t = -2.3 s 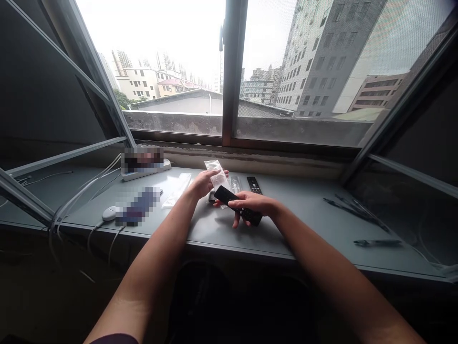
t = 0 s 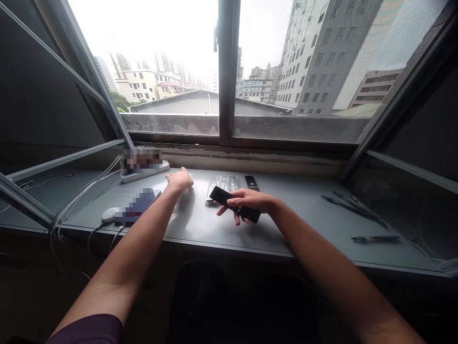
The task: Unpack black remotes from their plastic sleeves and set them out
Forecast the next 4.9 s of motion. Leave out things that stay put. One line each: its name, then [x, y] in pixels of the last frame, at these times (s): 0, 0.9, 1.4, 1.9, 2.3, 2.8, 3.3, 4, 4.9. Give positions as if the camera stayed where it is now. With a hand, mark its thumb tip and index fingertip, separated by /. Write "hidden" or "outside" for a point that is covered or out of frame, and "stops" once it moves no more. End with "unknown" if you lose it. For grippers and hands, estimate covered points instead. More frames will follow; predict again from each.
black remote control: [235, 204] [247, 182] [245, 176] [245, 176] [248, 177] [247, 177] [245, 172] [248, 173] [243, 171]
left hand: [192, 185]/[183, 172] [248, 164]/[245, 165] [220, 160]/[224, 164] [221, 164]/[225, 169] stops
right hand: [227, 200]/[220, 205] [247, 170]/[239, 173] [248, 170]/[241, 172] [248, 169]/[240, 171] [248, 170]/[241, 170] [247, 170]/[241, 172] [239, 177]/[241, 169] [251, 167]/[242, 168] [243, 175]/[243, 170]

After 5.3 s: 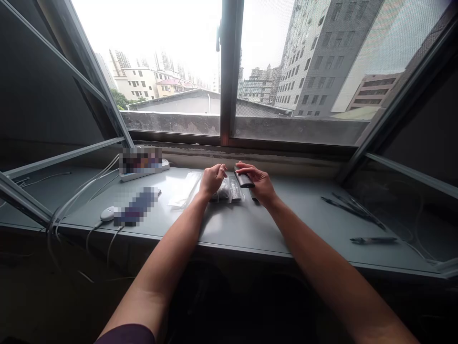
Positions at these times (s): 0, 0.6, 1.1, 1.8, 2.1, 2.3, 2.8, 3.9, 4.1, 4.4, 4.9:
black remote control: [243, 176] [272, 175] [261, 187] [254, 186] stops
black remote control: [254, 192] [254, 192] [254, 192] [245, 187] stops
black remote control: [236, 189] [236, 189] [236, 189] [236, 189] [236, 189] [236, 189] [235, 190] [236, 189] [235, 189] [234, 187] [235, 174]
clear plastic sleeve: [236, 190] [236, 190] [236, 190] [236, 190] [236, 190] [236, 190] [235, 191] [236, 190] [235, 190] [234, 188] [235, 174]
left hand: [224, 165]/[227, 172] [224, 166]/[228, 172] [226, 178]/[228, 180] [231, 182]/[233, 182] [230, 181]/[232, 181] [227, 180]/[231, 181] [225, 181]/[230, 180] [225, 180]/[229, 180] [225, 180]/[229, 180] [226, 177]/[229, 177] [227, 165]/[229, 172]
right hand: [237, 179]/[239, 173] [270, 172]/[269, 166] [256, 182]/[261, 177] [244, 185]/[247, 183] [243, 185]/[245, 182] [238, 185]/[239, 183] [233, 207]/[233, 198] [236, 200]/[237, 198] [238, 199]/[238, 198] [236, 192]/[236, 194] [234, 183]/[238, 184]

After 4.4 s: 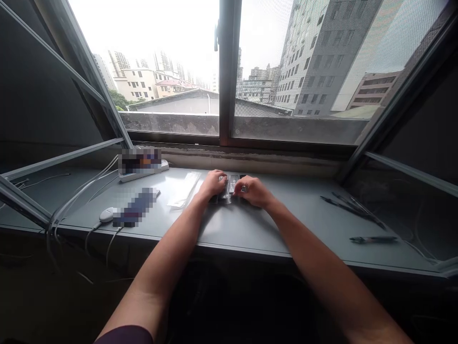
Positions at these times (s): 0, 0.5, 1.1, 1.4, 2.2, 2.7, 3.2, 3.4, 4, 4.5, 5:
black remote control: [233, 187] [235, 174] [228, 169] [234, 175] [234, 188] [237, 190] [238, 192] [240, 194] stops
clear plastic sleeve: [233, 188] [235, 174] [228, 169] [234, 175] [235, 190] [237, 190] [236, 187] [237, 185] [237, 181] [232, 177] [225, 172]
left hand: [225, 177]/[229, 177] [227, 165]/[228, 173] [228, 165]/[225, 161] [232, 168]/[232, 168] [225, 162]/[233, 168] [229, 165]/[235, 172] [230, 166]/[236, 175] [231, 166]/[237, 176] [234, 169]/[236, 179] [232, 166]/[233, 176] [230, 166]/[233, 172]
right hand: [236, 193]/[236, 194] [233, 183]/[237, 184] [235, 174]/[239, 167] [231, 183]/[230, 182] [229, 196]/[231, 194] [227, 192]/[231, 192] [229, 186]/[231, 189] stops

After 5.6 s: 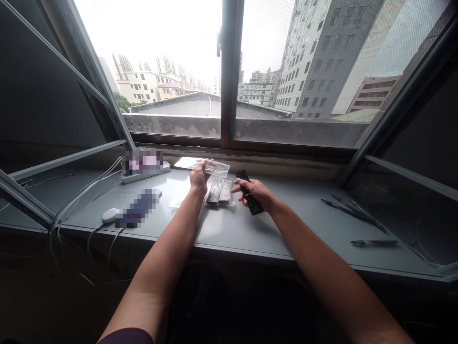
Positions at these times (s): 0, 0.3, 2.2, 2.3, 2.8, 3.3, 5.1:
black remote control: [249, 192] [250, 190] [242, 209] stops
clear plastic sleeve: [202, 167] [218, 169] [226, 180] [221, 181] [186, 189] [185, 193] [187, 193]
left hand: [206, 161]/[208, 160] [221, 168]/[228, 168] [226, 174]/[225, 171] [224, 175]/[223, 173] [191, 176]/[184, 173] [197, 189]/[189, 176] [207, 179]/[200, 175]
right hand: [237, 180]/[235, 183] [239, 176]/[234, 174] [228, 209]/[218, 209] [229, 212]/[218, 213] stops

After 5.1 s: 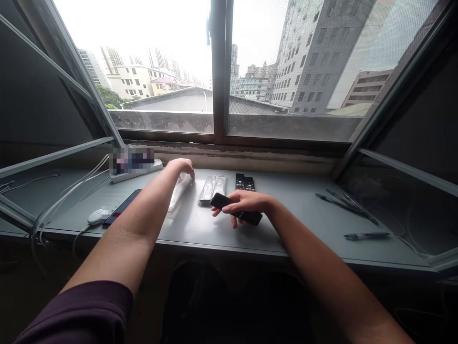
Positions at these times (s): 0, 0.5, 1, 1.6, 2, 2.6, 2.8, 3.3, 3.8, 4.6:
black remote control: [236, 209] [238, 194] [241, 180] [244, 174] [243, 176] [242, 174] [244, 176] [243, 175] [242, 178] [234, 174]
left hand: [201, 176]/[194, 172] [226, 154]/[225, 164] [236, 157]/[238, 159] [230, 167]/[233, 173] [229, 169]/[232, 173] [229, 166]/[232, 173] [229, 167]/[232, 172] [228, 167]/[231, 173] [228, 167]/[231, 174] [223, 155]/[229, 163]
right hand: [224, 213]/[214, 213] [228, 177]/[221, 188] [242, 169]/[232, 171] [245, 168]/[234, 167] [247, 166]/[236, 164] [247, 167]/[236, 165] [246, 169]/[235, 167] [247, 168]/[238, 168] [242, 166]/[234, 168] [230, 179]/[231, 175]

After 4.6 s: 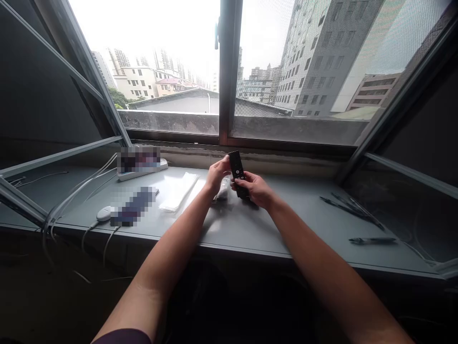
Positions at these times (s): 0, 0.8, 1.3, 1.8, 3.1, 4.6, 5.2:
black remote control: [238, 175] [239, 179] [220, 169] [224, 173] [239, 173] [233, 170] [235, 180]
left hand: [228, 156]/[234, 164] [224, 157]/[231, 166] [222, 164]/[223, 159] [225, 160]/[224, 161] [218, 151]/[234, 160] [230, 165]/[227, 163] [232, 177]/[230, 177]
right hand: [234, 180]/[235, 175] [234, 177]/[234, 177] [240, 168]/[231, 174] [236, 171]/[229, 178] [232, 179]/[229, 179] [232, 180]/[231, 169] [231, 185]/[229, 179]

